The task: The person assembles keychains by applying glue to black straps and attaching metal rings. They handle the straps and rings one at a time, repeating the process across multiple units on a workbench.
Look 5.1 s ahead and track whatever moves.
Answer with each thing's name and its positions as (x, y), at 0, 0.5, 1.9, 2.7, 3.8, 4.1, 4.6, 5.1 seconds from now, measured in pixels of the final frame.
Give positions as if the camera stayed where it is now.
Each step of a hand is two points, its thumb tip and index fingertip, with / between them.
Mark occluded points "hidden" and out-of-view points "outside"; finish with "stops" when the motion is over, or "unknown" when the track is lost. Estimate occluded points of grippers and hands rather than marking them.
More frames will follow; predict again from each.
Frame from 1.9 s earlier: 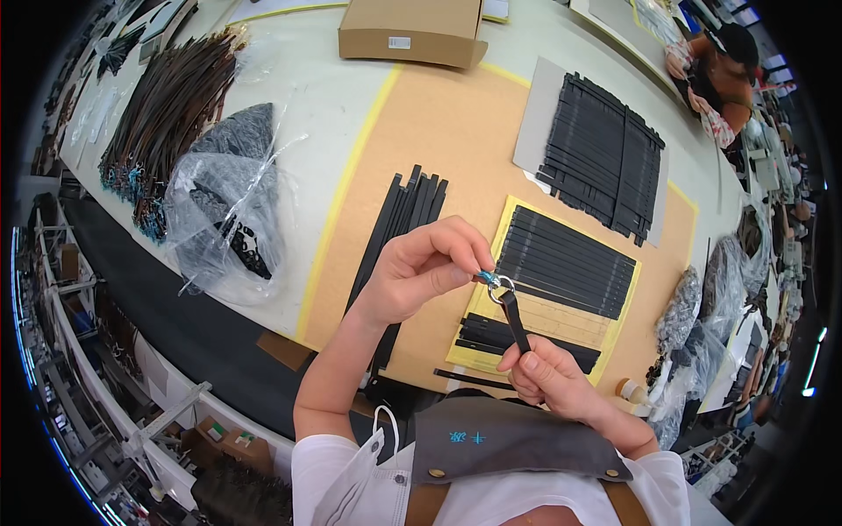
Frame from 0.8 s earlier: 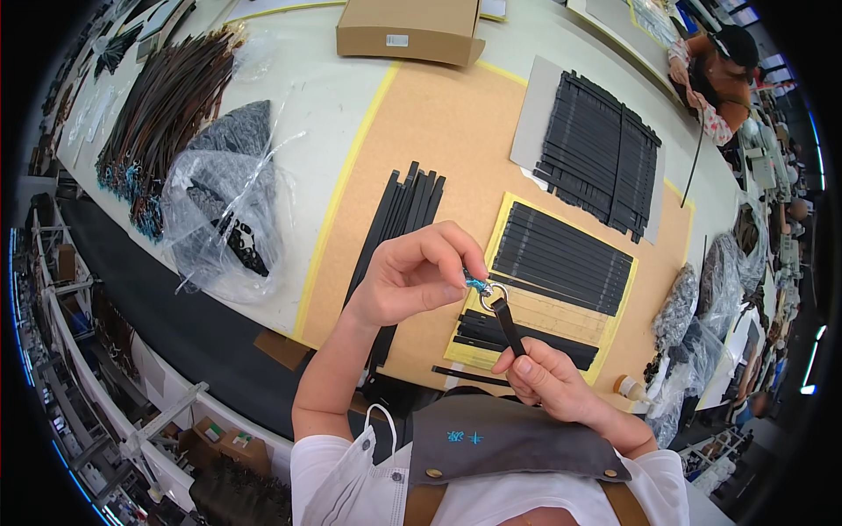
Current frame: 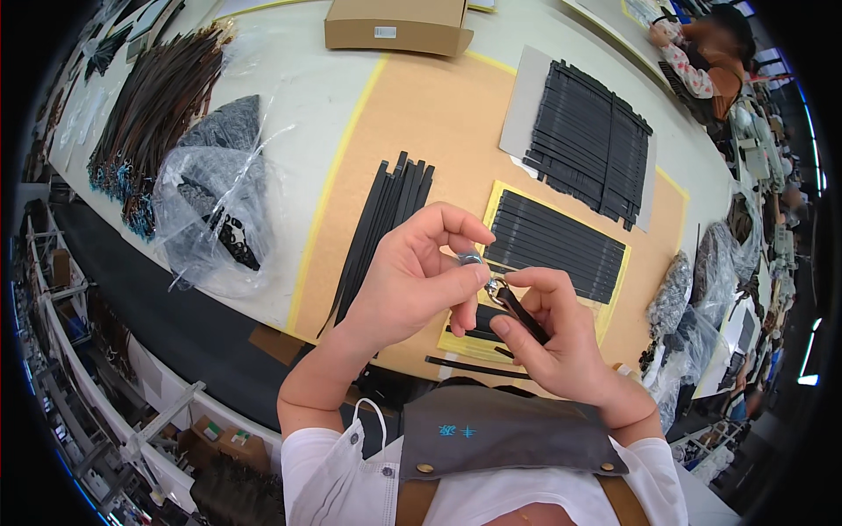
black strap with metal ring and clasp: (524, 317) (518, 301) (495, 323) (486, 313) (437, 244) (176, 56) hidden hidden
left hand: (482, 270)/(481, 244) (493, 261)/(493, 245) (473, 267)/(483, 236) (444, 249)/(447, 211) (317, 251)/(311, 239) (108, 214)/(109, 217) (210, 217)/(200, 213) (472, 229)/(483, 215)
right hand: (504, 324)/(515, 279) (524, 303)/(507, 321) (494, 329)/(467, 301) (499, 339)/(466, 321) (534, 251)/(537, 242) outside (529, 315)/(529, 289) (532, 402)/(524, 399)

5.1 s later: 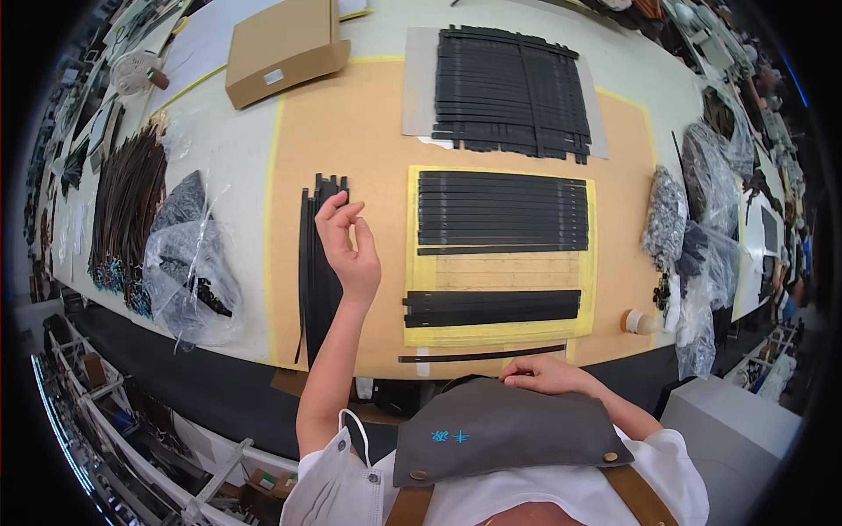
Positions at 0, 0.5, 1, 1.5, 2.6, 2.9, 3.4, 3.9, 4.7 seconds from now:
left hand: (360, 222)/(359, 206) (545, 371)/(561, 365) (531, 388)/(544, 387) (439, 356)/(440, 356) (441, 343)/(443, 340) (465, 364)/(459, 353) (496, 383)/(501, 374) (469, 361)/(471, 357) (471, 358)/(473, 356)
right hand: (510, 381)/(506, 379) (541, 378)/(539, 373) (535, 390)/(540, 389) (547, 377)/(540, 376) (553, 353)/(549, 353) (586, 421)/(572, 409) (604, 480)/(601, 488) (609, 479)/(604, 479) (639, 342)/(627, 318)

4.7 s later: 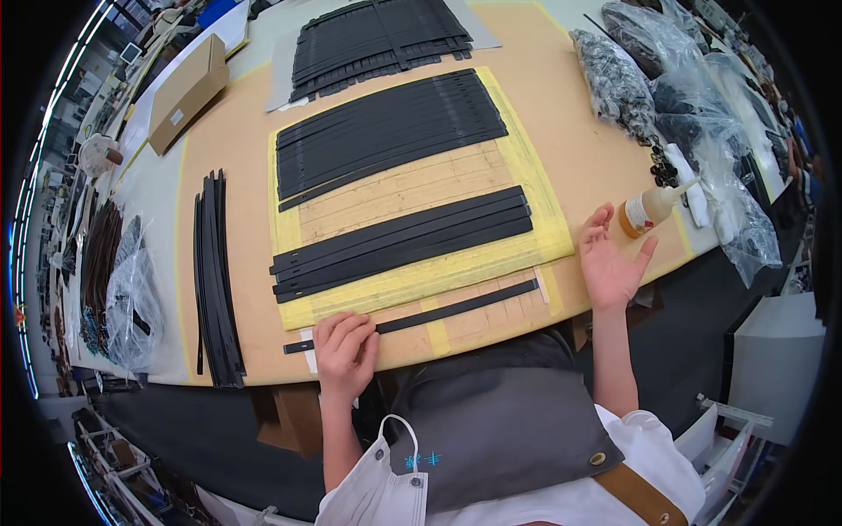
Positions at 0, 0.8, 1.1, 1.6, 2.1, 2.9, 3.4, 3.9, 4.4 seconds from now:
glue squeeze bottle: (646, 212) (667, 229) (654, 255) (612, 256) (595, 255) (590, 253) stops
left hand: (375, 335)/(372, 329) (460, 318)/(457, 307) (463, 315)/(459, 306) (473, 314)/(468, 306) stops
right hand: (658, 235)/(619, 204) (688, 234)/(665, 200) (669, 279)/(661, 209) (626, 260)/(608, 223) (606, 255)/(594, 228) (599, 251)/(588, 228) stops

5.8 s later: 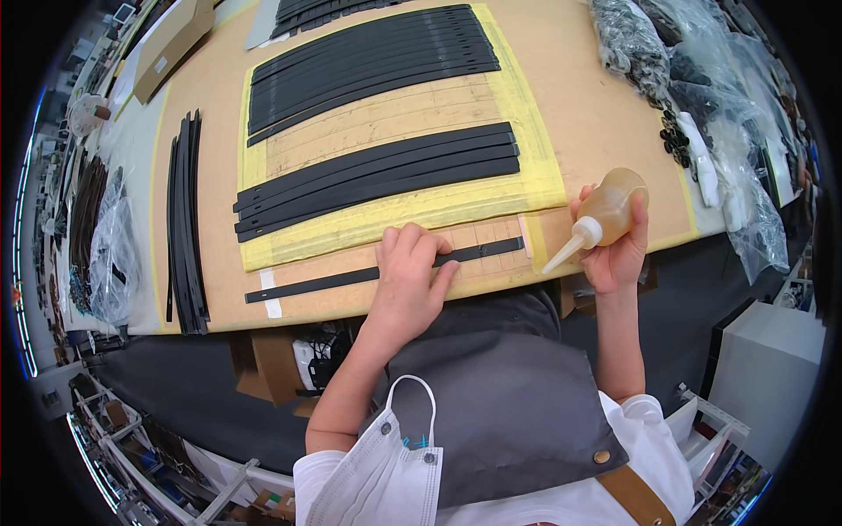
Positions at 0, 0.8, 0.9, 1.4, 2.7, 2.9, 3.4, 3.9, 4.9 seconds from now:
glue squeeze bottle: (609, 210) (629, 220) (628, 219) (629, 219) (609, 224) (625, 205) (629, 205) (627, 208) (573, 213)
flat black strap: (385, 271) (382, 272) (383, 273) (380, 272) (376, 276) (367, 256) (320, 279) (366, 280) (391, 276)
left hand: (449, 266)/(444, 252) (449, 270)/(450, 249) (448, 271)/(449, 250) (450, 272)/(450, 253) (445, 271)/(452, 255) (407, 247)/(424, 221) (247, 277)/(240, 264) (373, 287)/(365, 275) (417, 278)/(414, 263)
right hand: (643, 198)/(601, 183) (657, 214)/(627, 189) (654, 214)/(626, 188) (654, 213)/(626, 189) (641, 215)/(604, 191) (660, 204)/(623, 180) (661, 207)/(632, 178) (664, 206)/(627, 180) (592, 206)/(570, 182)

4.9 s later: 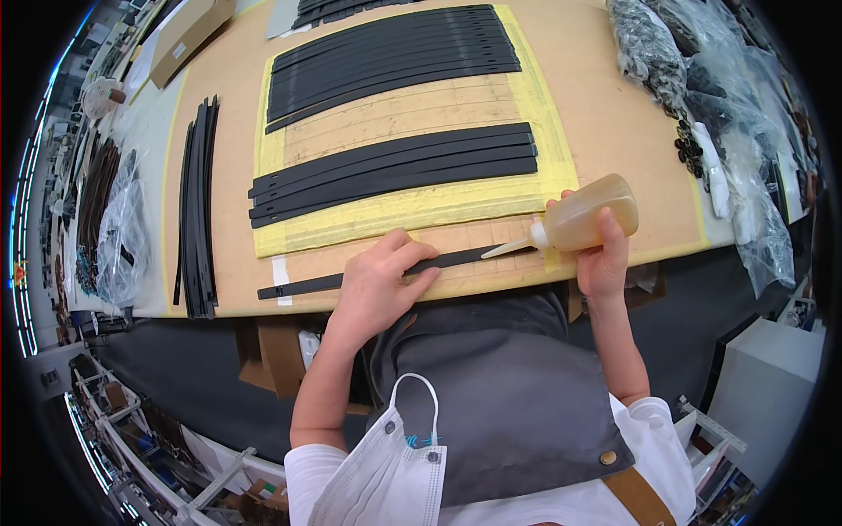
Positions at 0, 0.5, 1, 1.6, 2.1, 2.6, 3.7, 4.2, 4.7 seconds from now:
glue squeeze bottle: (588, 216) (576, 214) (574, 215) (577, 215) (639, 217) (640, 219) (638, 223) (659, 211) (658, 211)
flat black strap: (405, 268) (401, 269) (401, 269) (401, 269) (404, 266) (406, 267) (400, 270) (386, 114) (403, 93)
left hand: (432, 272)/(429, 257) (434, 272)/(432, 256) (434, 272)/(432, 256) (435, 271)/(433, 256) (445, 268)/(442, 251) (438, 272)/(436, 254) (427, 271)/(427, 253) (430, 113)/(427, 97) (448, 93)/(442, 87)
right hand: (607, 209)/(586, 185) (587, 209)/(574, 183) (585, 211)/(572, 187) (590, 208)/(575, 187) (671, 211)/(632, 190) (664, 214)/(638, 192) (669, 219)/(642, 194) (691, 214)/(660, 188) (689, 213)/(661, 188)

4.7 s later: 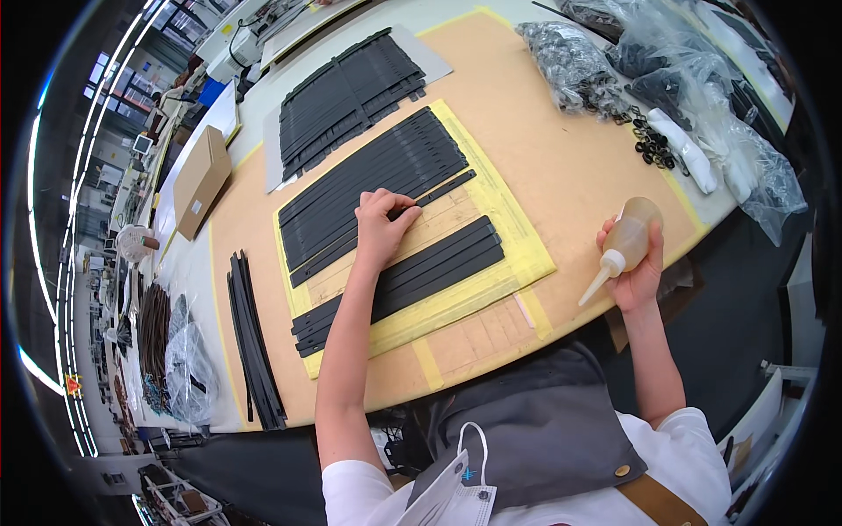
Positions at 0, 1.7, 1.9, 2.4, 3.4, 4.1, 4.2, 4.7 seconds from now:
glue squeeze bottle: (629, 237) (627, 236) (625, 238) (616, 248) (563, 269) (568, 269) (568, 267) (597, 259)
flat black strap: hidden (384, 308) (402, 356) (416, 362) stops
left hand: (417, 211)/(411, 208) (400, 308)/(395, 300) (414, 356)/(409, 343) (443, 361)/(436, 349) (457, 357)/(452, 347) (456, 357)/(451, 348) (456, 357)/(451, 348) (470, 351)/(464, 340)
right hand: (660, 222)/(625, 214) (657, 220)/(621, 214) (653, 221)/(616, 213) (644, 235)/(607, 223) (567, 265)/(559, 242) (574, 261)/(562, 242) (573, 260)/(563, 241) (623, 241)/(589, 236)

